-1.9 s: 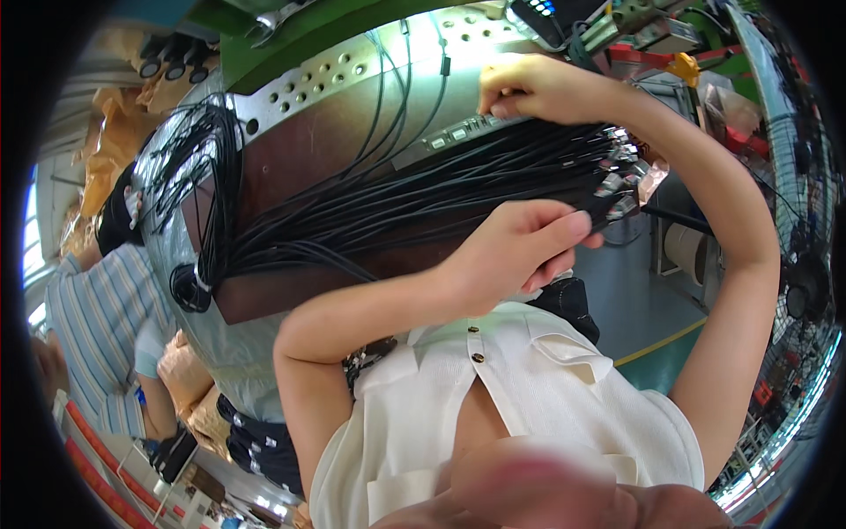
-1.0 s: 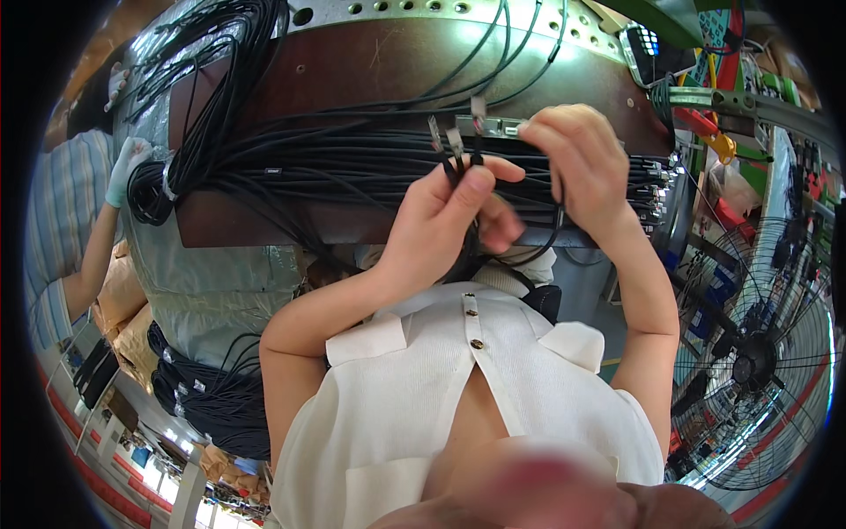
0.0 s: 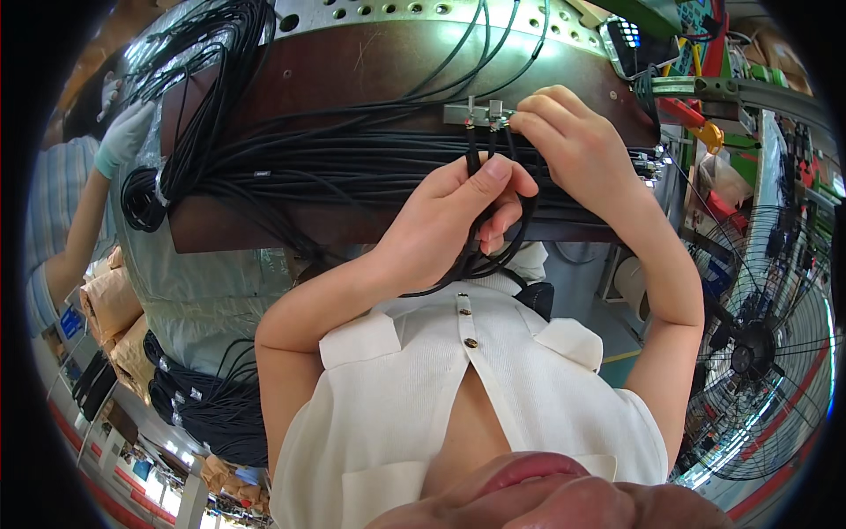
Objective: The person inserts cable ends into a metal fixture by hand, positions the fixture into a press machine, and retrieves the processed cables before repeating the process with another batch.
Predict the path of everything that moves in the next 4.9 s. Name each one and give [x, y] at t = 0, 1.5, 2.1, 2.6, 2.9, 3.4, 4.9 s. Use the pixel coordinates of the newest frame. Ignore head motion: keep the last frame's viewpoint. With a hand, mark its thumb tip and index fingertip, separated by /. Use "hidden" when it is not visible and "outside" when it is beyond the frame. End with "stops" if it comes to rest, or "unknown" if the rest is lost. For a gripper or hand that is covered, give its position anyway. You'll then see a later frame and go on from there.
slotted metal fixture bar: [502, 118] [524, 122] [508, 115] [508, 115] [504, 117] [498, 120] hidden
slotted metal fixture bar: hidden hidden hidden outside outside [502, 49] [502, 49]
small bunch of black cables: [469, 63] [469, 63] [481, 53] [508, 40] [504, 52] [223, 87] hidden
small bunch of black cables: [492, 165] [547, 205] [553, 180] [553, 180] [553, 180] [530, 187] [462, 55]
black plastic molding runner: hidden hidden hidden hidden [528, 15] [503, 78] [503, 78]
left hand: [497, 151]/[527, 191] [534, 254]/[492, 248] outside outside [488, 56]/[485, 99] [214, 38]/[235, 45] outside
right hand: [538, 140]/[520, 118] [584, 141]/[591, 131] [597, 99]/[588, 81] outside [545, 8]/[546, 14] [552, 134]/[546, 109] outside

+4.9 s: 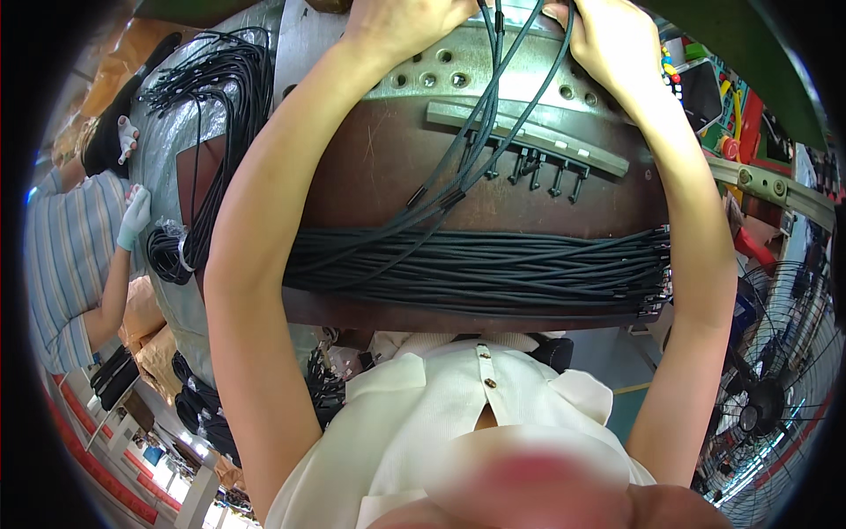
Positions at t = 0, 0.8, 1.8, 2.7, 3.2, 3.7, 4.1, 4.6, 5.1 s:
slotted metal fixture bar: [526, 138] [526, 138] [526, 138] [526, 138] [526, 138] [505, 104] [530, 107] [533, 228] [533, 228]
small bunch of black cables: [486, 119] [496, 108] [433, 153] stops
small bunch of black cables: hidden hidden hidden hidden hidden hidden [614, 285] [538, 279] [505, 271]
black plastic molding runner: [529, 168] [529, 168] [529, 168] [529, 168] [637, 178] hidden hidden hidden hidden
left hand: outside outside [368, 298]/[364, 288] [466, 403]/[483, 356] [346, 246]/[347, 204] [417, 310]/[398, 263] [654, 289]/[614, 299] [536, 309]/[550, 310] [510, 274]/[522, 290]
right hand: [579, 16]/outside outside [600, 290]/[614, 274] [577, 303]/[580, 280] [663, 204]/[671, 184] [534, 120]/[545, 85] [524, 108]/[534, 82] [592, 195]/[550, 150] [550, 264]/[538, 243]

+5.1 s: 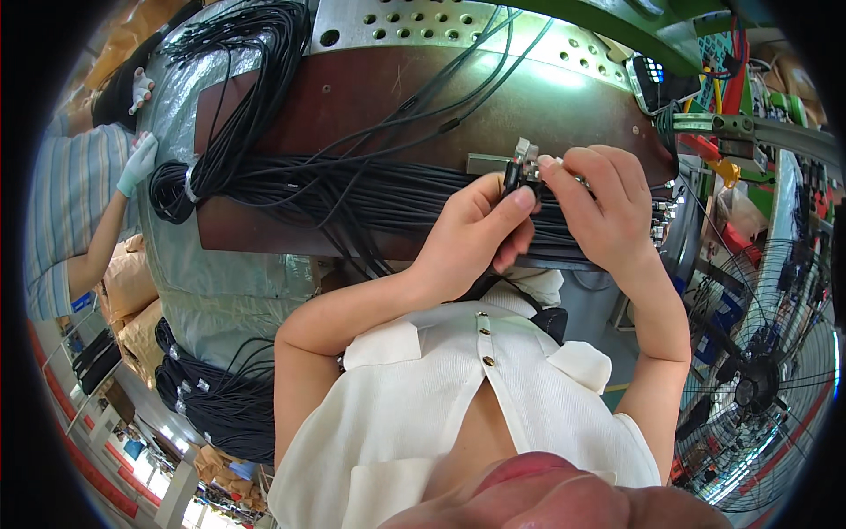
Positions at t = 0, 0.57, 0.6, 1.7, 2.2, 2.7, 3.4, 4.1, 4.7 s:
slotted metal fixture bar: [502, 165] [502, 165] [502, 165] [502, 165] [502, 165] [502, 165] [502, 165] [545, 157] [539, 163]
small bunch of black cables: [456, 87] [456, 87] [456, 87] [456, 87] [456, 87] [456, 87] [456, 87] [456, 87] [496, 71]
small bunch of black cables: [518, 189] [488, 187] [491, 187] [512, 196] [514, 185] [543, 206] [550, 195] [581, 211] [559, 221]
left hand: [523, 189]/[532, 212] [482, 179]/[508, 199] [484, 180]/[509, 200] [506, 194]/[539, 220] [507, 184]/[538, 212] [544, 211]/[561, 247] [526, 174]/[548, 212] [538, 212]/[527, 187] outside/[544, 17]
right hand: [558, 187]/[549, 158] [536, 175]/[533, 165] [541, 175]/[535, 161] [557, 202]/[550, 187] [559, 184]/[558, 177] [580, 194]/[576, 170] [597, 192]/[587, 172] [601, 185]/[611, 181] [599, 187]/[606, 183]

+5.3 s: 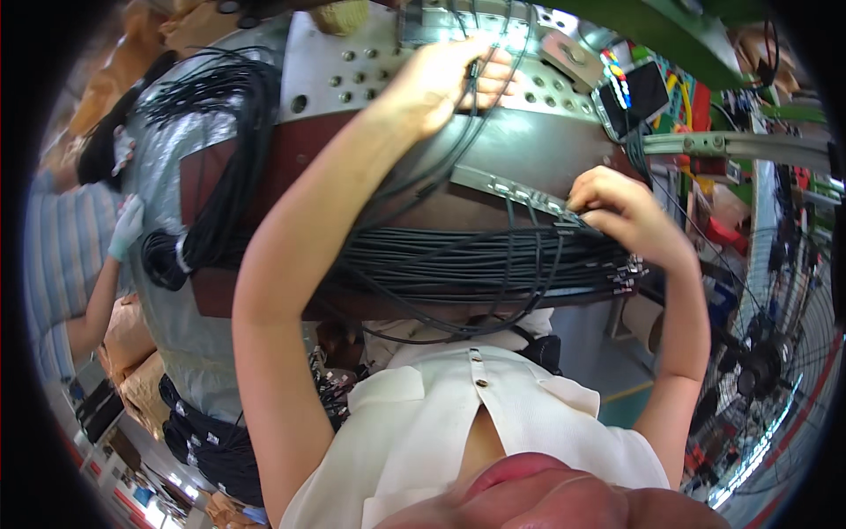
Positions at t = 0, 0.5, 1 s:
slotted metal fixture bar: [473, 26] [484, 66] [494, 106]
small bunch of black cables: [460, 119] [524, 94] [304, 135]
small bunch of black cables: [535, 262] [542, 254] [547, 249]
left hand: [482, 31]/[505, 59] [535, 47]/[554, 76] [224, 83]/[247, 102]
right hand: [588, 200]/[583, 183] [574, 34]/[580, 26] [553, 106]/[556, 90]

